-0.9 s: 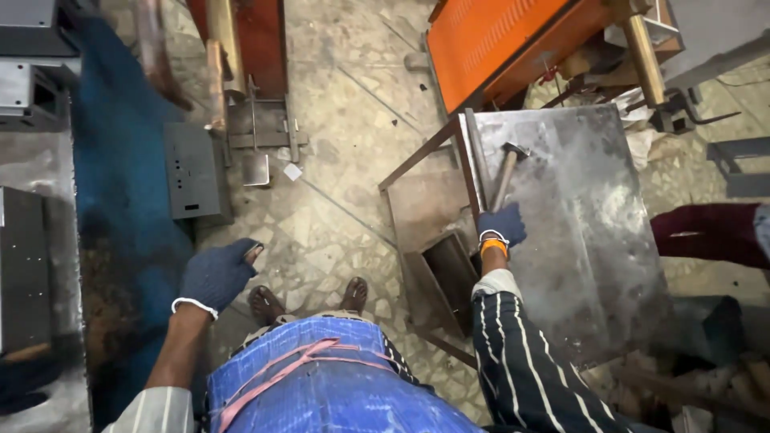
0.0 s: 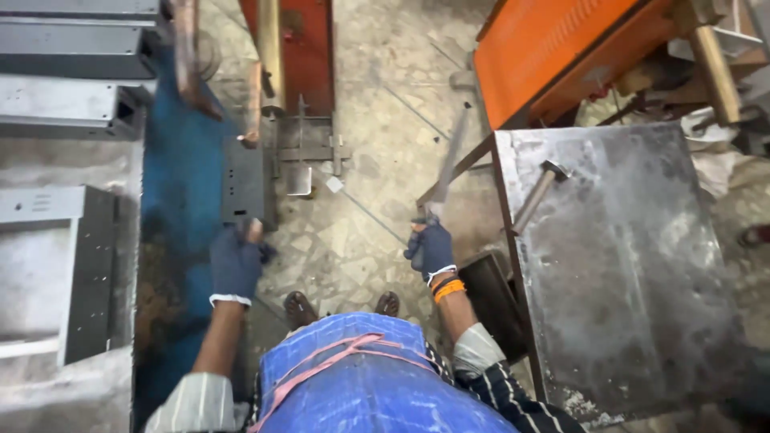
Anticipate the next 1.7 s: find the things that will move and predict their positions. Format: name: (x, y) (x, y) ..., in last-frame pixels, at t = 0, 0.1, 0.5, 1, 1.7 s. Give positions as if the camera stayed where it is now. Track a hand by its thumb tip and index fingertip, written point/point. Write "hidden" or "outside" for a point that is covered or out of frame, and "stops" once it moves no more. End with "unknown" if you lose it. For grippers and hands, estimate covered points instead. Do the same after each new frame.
long flat metal file: (449, 166) (402, 141) (228, 144) (159, 128) (166, 165)
small shiny metal plate: hidden hidden (131, 102) (48, 119) (56, 165)
left hand: (261, 228)/(253, 234) (214, 189)/(220, 205) (150, 91)/(160, 94) (77, 100)/(105, 115) (72, 139)/(100, 146)
right hand: (417, 223)/(421, 224) (394, 216)/(390, 211) (337, 216)/(330, 196) (279, 159)/(281, 138) (272, 181)/(271, 162)

